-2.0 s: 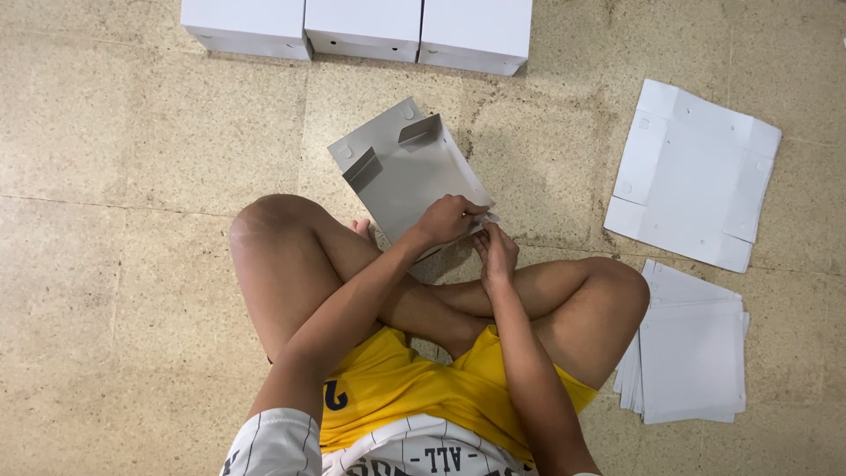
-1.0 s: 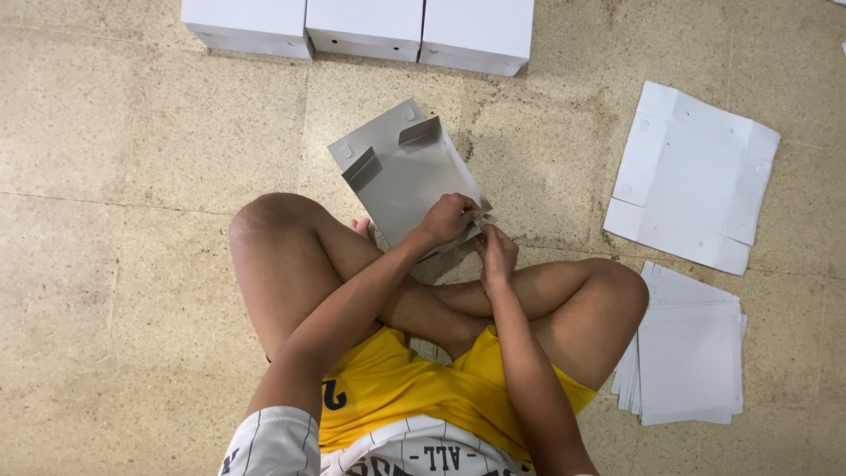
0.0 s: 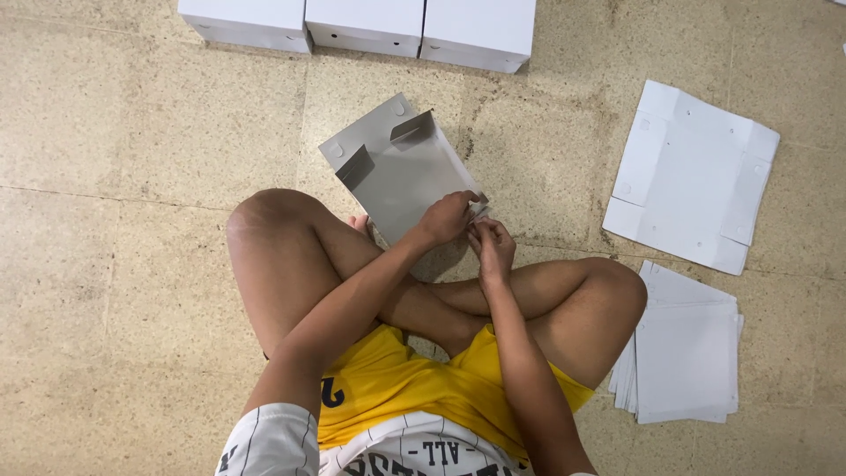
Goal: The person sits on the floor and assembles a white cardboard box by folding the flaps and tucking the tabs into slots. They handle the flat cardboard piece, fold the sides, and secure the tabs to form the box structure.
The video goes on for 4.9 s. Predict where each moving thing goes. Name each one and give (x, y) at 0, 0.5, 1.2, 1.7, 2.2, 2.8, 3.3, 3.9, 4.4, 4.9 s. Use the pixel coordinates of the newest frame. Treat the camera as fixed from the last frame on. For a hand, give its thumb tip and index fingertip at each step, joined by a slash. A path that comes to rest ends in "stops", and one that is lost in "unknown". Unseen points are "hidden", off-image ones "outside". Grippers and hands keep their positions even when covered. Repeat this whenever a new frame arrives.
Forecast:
partly folded white cardboard box: (407, 181) (408, 182) (408, 181) (421, 170) (436, 139) (450, 168) (450, 189) (473, 192) (467, 186) (474, 190)
left hand: (470, 211)/(475, 202) (468, 211)/(474, 197) (473, 217)/(471, 216) (467, 227)/(475, 211) (442, 207)/(439, 207) (414, 217)/(410, 220) (428, 190)/(435, 162) (428, 217)/(420, 214) (417, 191)/(416, 178) (415, 203)/(418, 173)
right hand: (476, 219)/(476, 221) (475, 223)/(474, 216) (470, 230)/(468, 216) (471, 234)/(468, 219) (478, 233)/(499, 219) (476, 233)/(500, 219) (429, 254)/(425, 242) (470, 251)/(461, 235) (501, 215)/(524, 194) (521, 214)/(516, 235)

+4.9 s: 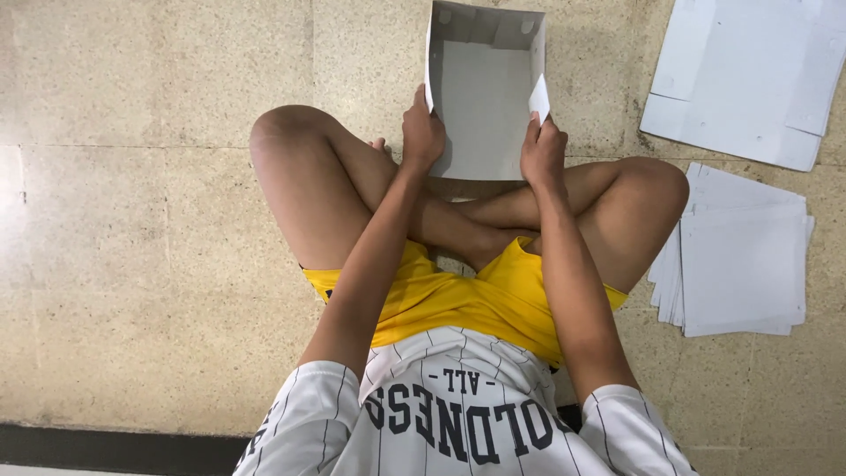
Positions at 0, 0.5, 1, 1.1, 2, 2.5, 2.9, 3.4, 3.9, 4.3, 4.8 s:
partly folded white cardboard box: (484, 95) (485, 98) (482, 88) (479, 81) (459, 83) (480, 63) (481, 65) (488, 71) (491, 69) (493, 66) (448, 104)
left hand: (424, 118)/(425, 86) (445, 112)/(432, 93) (441, 96)/(406, 71) (430, 88)/(406, 68) (399, 94)/(391, 81) (407, 84)/(417, 69) (433, 95)/(421, 74) (441, 106)/(426, 80) (446, 114)/(429, 84) (460, 116)/(452, 111) (487, 186)/(481, 185)
right hand: (536, 114)/(533, 139) (534, 115)/(528, 142) (525, 116)/(526, 99) (509, 140)/(523, 94) (478, 181)/(512, 116) (515, 113)/(523, 120) (519, 112)/(527, 119) (520, 115)/(539, 112) (531, 117)/(544, 109) (534, 113)/(562, 106) (491, 152)/(487, 166)

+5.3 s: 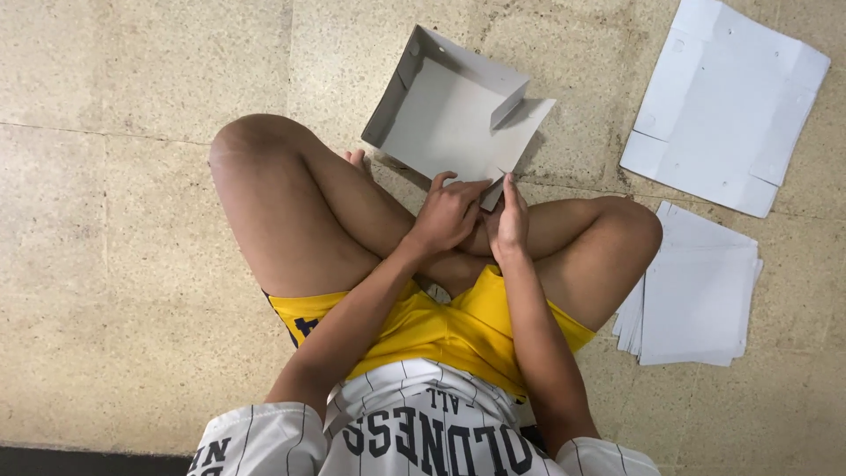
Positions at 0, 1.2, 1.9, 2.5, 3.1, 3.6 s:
partly folded white cardboard box: (449, 119) (446, 112) (444, 111) (438, 114) (439, 115) (471, 132)
left hand: (474, 200)/(491, 182) (468, 182)/(477, 179) (469, 187)/(477, 170) (463, 193)/(463, 177) (468, 199)/(468, 183) (473, 229)/(474, 217)
right hand: (511, 175)/(495, 169) (481, 182)/(481, 189) (479, 188)/(477, 192) (470, 196)/(473, 188) (481, 187)/(473, 184) (503, 177)/(537, 162)

